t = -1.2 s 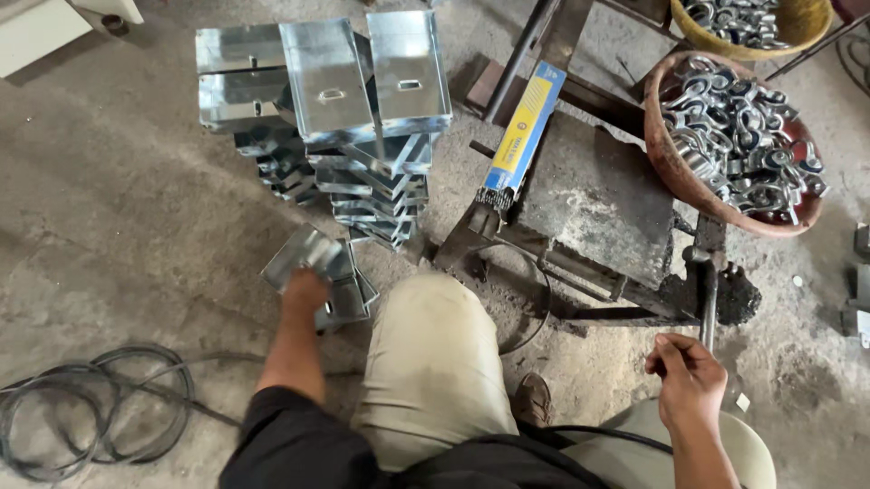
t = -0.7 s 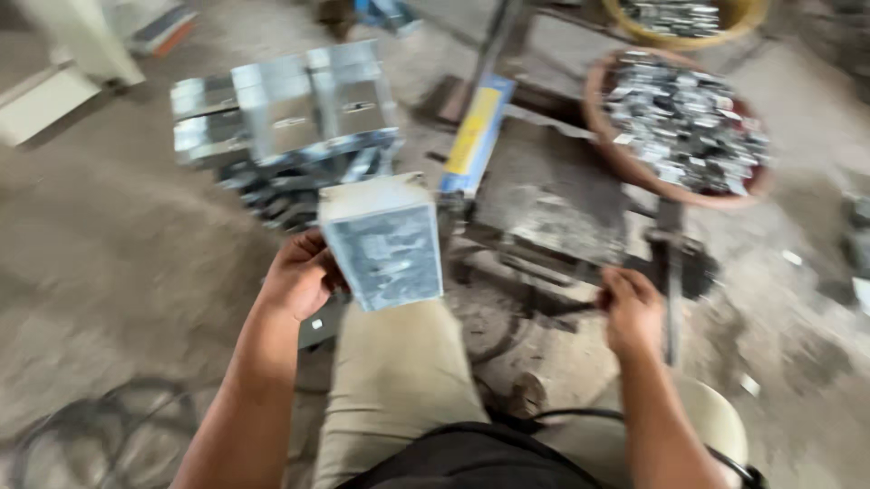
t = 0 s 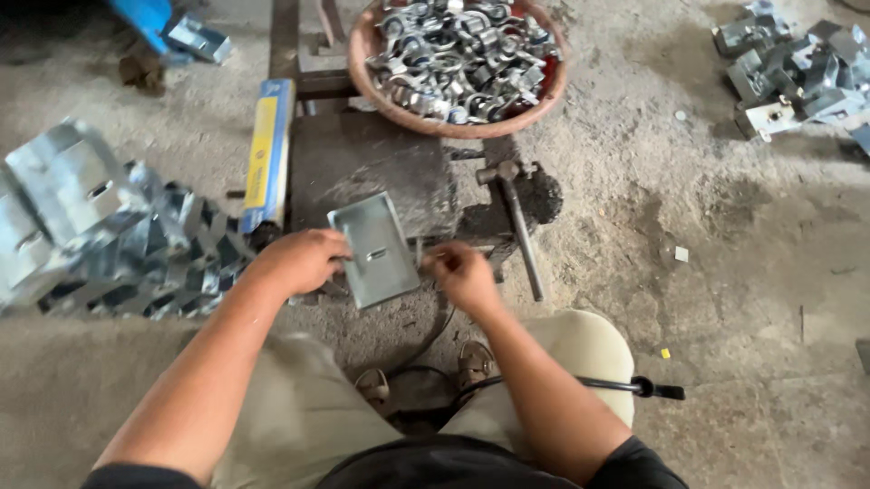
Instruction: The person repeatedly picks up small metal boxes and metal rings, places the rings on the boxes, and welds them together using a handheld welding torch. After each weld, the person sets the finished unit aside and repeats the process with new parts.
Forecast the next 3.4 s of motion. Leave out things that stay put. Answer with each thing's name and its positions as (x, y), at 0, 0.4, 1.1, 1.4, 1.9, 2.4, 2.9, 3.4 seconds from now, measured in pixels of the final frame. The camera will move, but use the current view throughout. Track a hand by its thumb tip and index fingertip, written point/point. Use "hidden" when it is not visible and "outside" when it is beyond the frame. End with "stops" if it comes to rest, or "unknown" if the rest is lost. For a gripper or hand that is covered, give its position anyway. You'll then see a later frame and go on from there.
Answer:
shiny metal ring clamp: hidden hidden (502, 64) (449, 164) (402, 257) (375, 229) stops
metal-handled hammer: (517, 221) (517, 221) (517, 221) (517, 221) (517, 221) (513, 213) (457, 253) (667, 295)
left hand: (338, 263)/(351, 251) (477, 127)/(466, 112) (501, 53)/(503, 68) (432, 137)/(429, 136) (391, 226)/(394, 230) (374, 206)/(373, 202) (365, 199)/(365, 189) (361, 205)/(364, 200)
right hand: (428, 260)/(431, 253) (407, 282)/(419, 252) (443, 236)/(453, 211) (463, 227)/(495, 200) (429, 280)/(420, 273) (511, 246)/(528, 225) (464, 290)/(459, 293) (608, 360)/(569, 346)

